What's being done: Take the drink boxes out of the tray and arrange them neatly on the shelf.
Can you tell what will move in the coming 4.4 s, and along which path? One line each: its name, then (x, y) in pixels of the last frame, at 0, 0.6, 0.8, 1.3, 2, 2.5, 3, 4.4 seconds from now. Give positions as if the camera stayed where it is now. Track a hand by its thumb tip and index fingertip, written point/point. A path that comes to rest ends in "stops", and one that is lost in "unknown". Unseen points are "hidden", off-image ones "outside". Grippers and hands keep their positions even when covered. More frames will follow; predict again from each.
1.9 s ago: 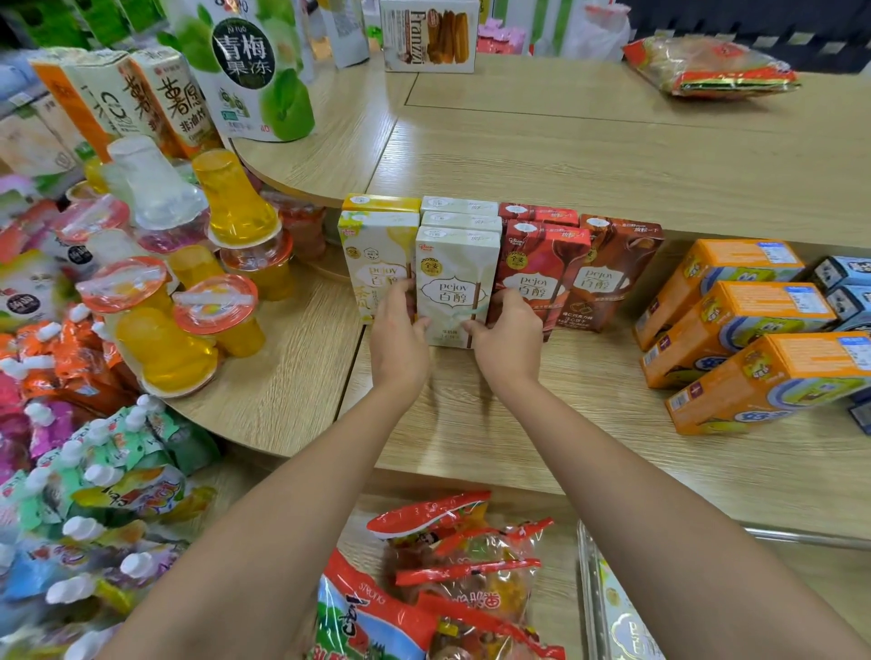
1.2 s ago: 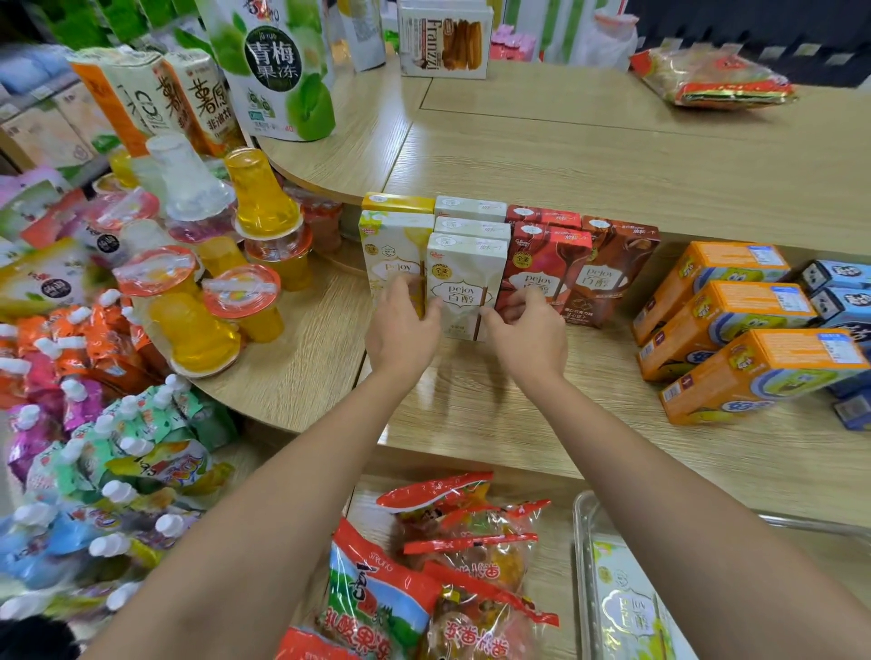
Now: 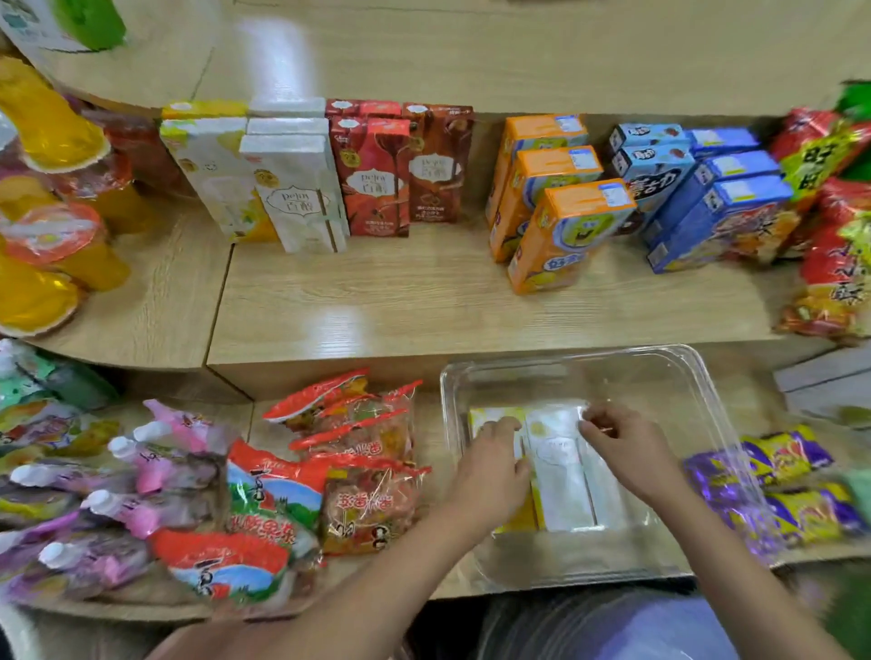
yellow and white Pejoy box: (501, 463) (520, 467) (523, 471) (530, 472) (559, 436) (413, 349) (222, 289) (223, 203)
white Pejoy box: (562, 465) (578, 474) (583, 479) (593, 480) (646, 450) (549, 355) (334, 270) (304, 209)
left hand: (524, 455)/(521, 422) (526, 471)/(479, 448) (524, 467)/(495, 452) (536, 481)/(518, 463) (552, 443)/(548, 420) (384, 367)/(380, 324) (194, 312)/(180, 276) (212, 223)/(194, 197)
right hand: (580, 427)/(579, 423) (564, 475)/(597, 462) (577, 470)/(606, 461) (593, 482)/(611, 467) (651, 451)/(666, 424) (553, 367)/(562, 329) (353, 284)/(369, 248) (314, 226)/(343, 202)

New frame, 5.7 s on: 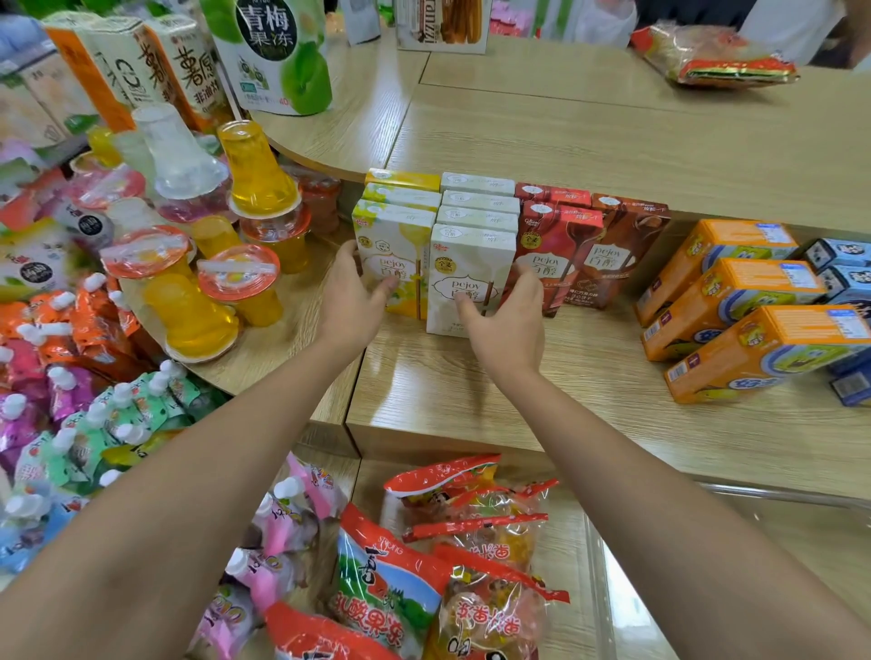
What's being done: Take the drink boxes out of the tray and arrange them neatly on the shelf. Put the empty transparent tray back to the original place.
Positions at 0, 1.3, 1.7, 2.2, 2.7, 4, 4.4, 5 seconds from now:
transparent plastic tray: (735, 585) (735, 585) (735, 585) (723, 608) (722, 605) outside outside hidden
left hand: (397, 274)/(367, 241) (458, 358)/(451, 340) (617, 508)/(614, 494) (628, 607)/(586, 566) (620, 621)/(578, 563) unknown
right hand: (460, 289)/(514, 261) (534, 353)/(559, 335) (823, 530)/(820, 508) outside outside unknown

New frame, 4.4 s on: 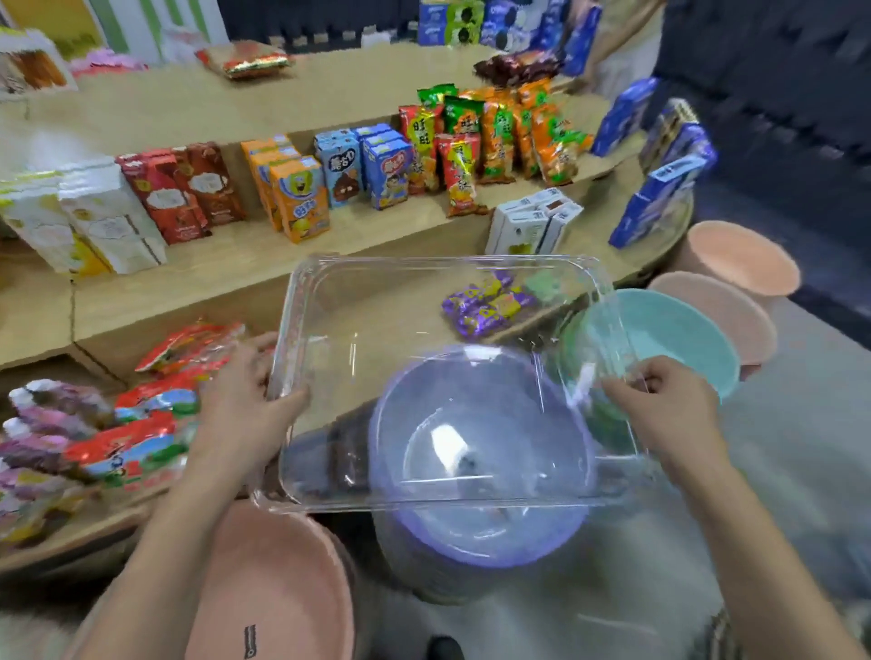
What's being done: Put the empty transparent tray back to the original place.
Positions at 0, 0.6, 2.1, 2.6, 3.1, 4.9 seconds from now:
transparent plastic tray: (452, 381) (765, 477) outside outside outside outside
left hand: (326, 386)/(307, 334) (637, 379)/(648, 334) outside outside outside outside
right hand: (617, 387)/(636, 400) outside outside outside outside outside

